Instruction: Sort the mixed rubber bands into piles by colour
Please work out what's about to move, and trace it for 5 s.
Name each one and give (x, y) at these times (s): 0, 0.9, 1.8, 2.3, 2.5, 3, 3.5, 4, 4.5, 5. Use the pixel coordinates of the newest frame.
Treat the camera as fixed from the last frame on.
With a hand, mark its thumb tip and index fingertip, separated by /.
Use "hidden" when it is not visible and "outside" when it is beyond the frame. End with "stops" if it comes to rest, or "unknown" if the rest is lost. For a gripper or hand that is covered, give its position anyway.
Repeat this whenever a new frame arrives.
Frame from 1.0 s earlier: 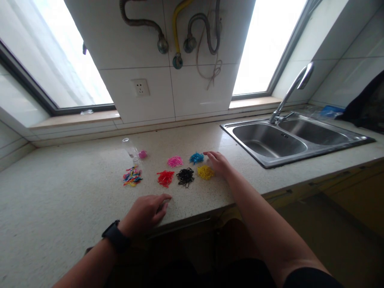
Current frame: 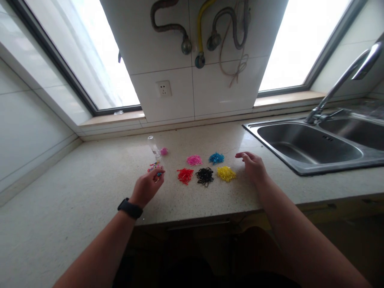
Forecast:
blue rubber band: hidden (160, 175) (173, 177) (185, 185) (188, 187) (198, 194) (208, 185) (215, 154) (219, 160) hidden
left hand: (164, 175)/(164, 173) (157, 177)/(156, 176) (170, 180)/(169, 179) (180, 189)/(180, 187) (181, 192)/(183, 191) (190, 196)/(190, 195) (203, 188)/(201, 187) (216, 155)/(212, 155) (219, 161)/(216, 160) (212, 163)/(210, 162)
right hand: (243, 154)/(237, 156) (242, 155)/(237, 158) (241, 156)/(236, 159) (239, 157)/(235, 160) (239, 157)/(234, 160) (237, 157)/(233, 161) stops

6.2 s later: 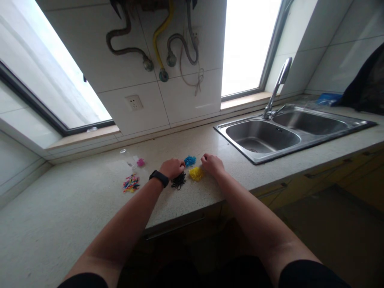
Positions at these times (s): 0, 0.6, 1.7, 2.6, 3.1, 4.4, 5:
black rubber band: hidden hidden hidden hidden hidden (134, 186) (156, 178)
left hand: (183, 167)/(185, 168) (185, 167)/(187, 168) (149, 204)/(155, 201) (152, 206)/(157, 204) stops
right hand: (203, 157)/(203, 161) (203, 157)/(203, 161) (204, 158)/(204, 161) (162, 173)/(157, 171) (144, 190)/(140, 186) (144, 190)/(139, 188) (159, 180)/(159, 179)

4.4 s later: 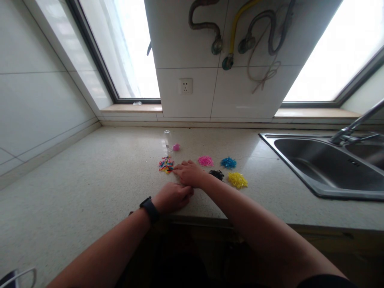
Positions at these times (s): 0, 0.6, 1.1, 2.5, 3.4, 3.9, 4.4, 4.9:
black rubber band: (170, 169) (197, 170) (240, 180) (240, 183) (221, 186) (219, 186) hidden hidden
right hand: (180, 177)/(174, 173) (200, 174)/(200, 173) (242, 185)/(243, 183) (243, 183)/(242, 183) (230, 194)/(223, 189) (227, 196)/(221, 187) (230, 197)/(225, 196) (231, 197)/(225, 196)

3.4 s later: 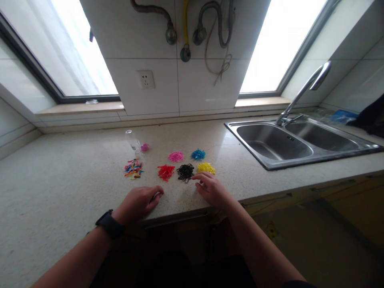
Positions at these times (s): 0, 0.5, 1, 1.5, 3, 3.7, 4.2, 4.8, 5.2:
yellow rubber band: hidden hidden hidden hidden hidden (129, 174) (129, 174) (146, 170) (199, 178)
left hand: (157, 196)/(162, 195) (158, 196)/(162, 195) (158, 196)/(162, 195) (158, 196)/(162, 195) (123, 176)/(124, 171) (125, 177)/(125, 174) (125, 177)/(125, 175) (144, 173)/(143, 171) (197, 177)/(194, 179)
right hand: (197, 184)/(191, 180) (196, 186)/(189, 179) (198, 186)/(194, 186) (199, 186)/(194, 187) (225, 171)/(221, 167) (225, 171)/(222, 168) stops

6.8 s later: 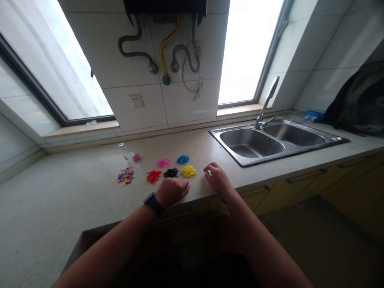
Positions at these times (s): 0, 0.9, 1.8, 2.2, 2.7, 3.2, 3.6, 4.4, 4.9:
black rubber band: hidden hidden (127, 183) (126, 183) (129, 183) (161, 166) (185, 167) (182, 172) (183, 175)
left hand: (188, 186)/(184, 188) (144, 199)/(147, 197) (145, 203)/(149, 201) stops
right hand: (207, 172)/(204, 172) (206, 172)/(203, 172) (144, 184)/(135, 183) (138, 186)/(131, 186) (139, 186)/(134, 185) (168, 171)/(165, 168) (188, 169)/(190, 167) (186, 175)/(186, 174) (186, 174)/(186, 174)

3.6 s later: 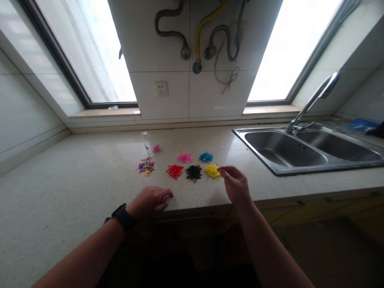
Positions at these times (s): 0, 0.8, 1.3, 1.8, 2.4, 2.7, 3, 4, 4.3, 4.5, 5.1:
black rubber band: (218, 168) (213, 173) (214, 177) (214, 176) (212, 176) (212, 176) (210, 177) (193, 180) hidden hidden hidden
right hand: (220, 171)/(222, 168) (216, 177)/(215, 175) (216, 176)/(215, 175) (216, 177)/(216, 176) (216, 177)/(216, 177) (216, 177)/(216, 177) (213, 179)/(212, 178) (200, 191)/(195, 181) (209, 185)/(202, 182) (220, 179)/(214, 177) (231, 174)/(229, 171)

